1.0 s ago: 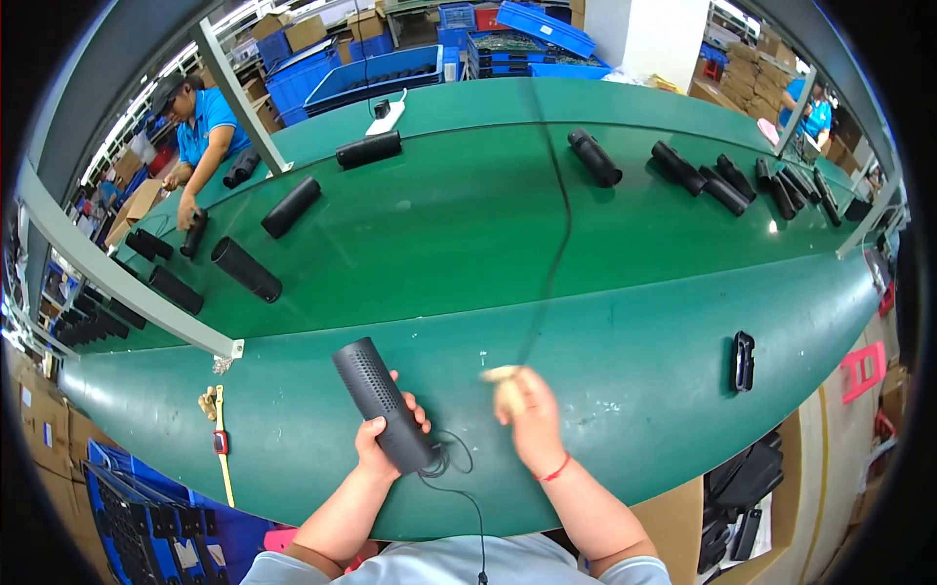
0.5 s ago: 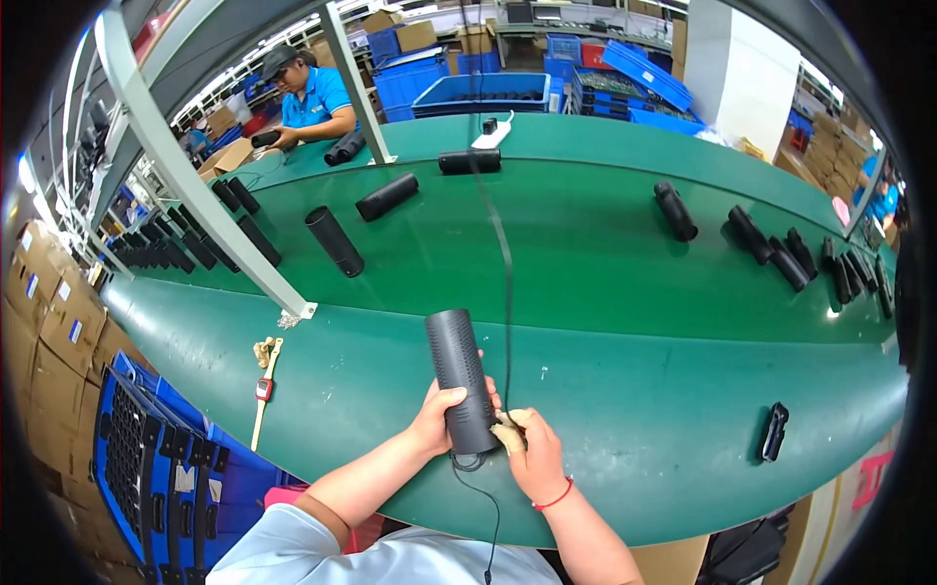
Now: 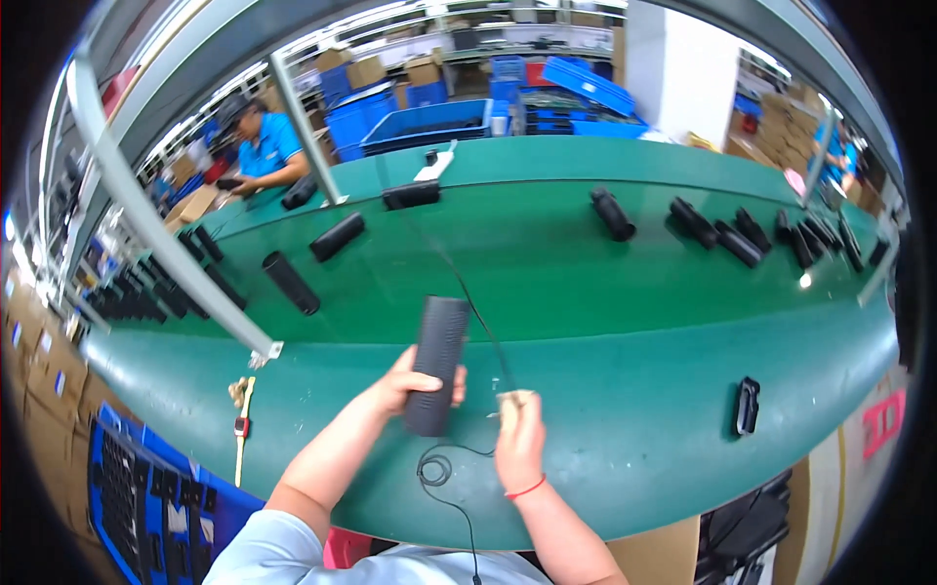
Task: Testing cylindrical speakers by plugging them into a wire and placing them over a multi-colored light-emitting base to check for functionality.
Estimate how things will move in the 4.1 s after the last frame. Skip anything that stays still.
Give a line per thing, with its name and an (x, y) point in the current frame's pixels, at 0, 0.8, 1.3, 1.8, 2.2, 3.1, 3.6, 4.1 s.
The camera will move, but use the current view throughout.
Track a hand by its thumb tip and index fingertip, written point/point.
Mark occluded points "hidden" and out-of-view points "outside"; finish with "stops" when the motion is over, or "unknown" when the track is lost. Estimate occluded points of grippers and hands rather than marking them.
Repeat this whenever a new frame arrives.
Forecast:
black cylindrical speaker: (436, 366) (354, 276) stops
black power cable with plug: (468, 300) (490, 286) (514, 275) (515, 272) (511, 279) (449, 243) (479, 232) (499, 228)
left hand: (433, 382)/(454, 349) (336, 257)/(329, 243) unknown
right hand: (517, 402)/(518, 396) (502, 401)/(502, 401) (515, 401)/(513, 401) (515, 406)/(513, 405) (514, 409)/(513, 407) (494, 413)/(507, 397) (516, 389)/(524, 378) (543, 359)/(553, 346)

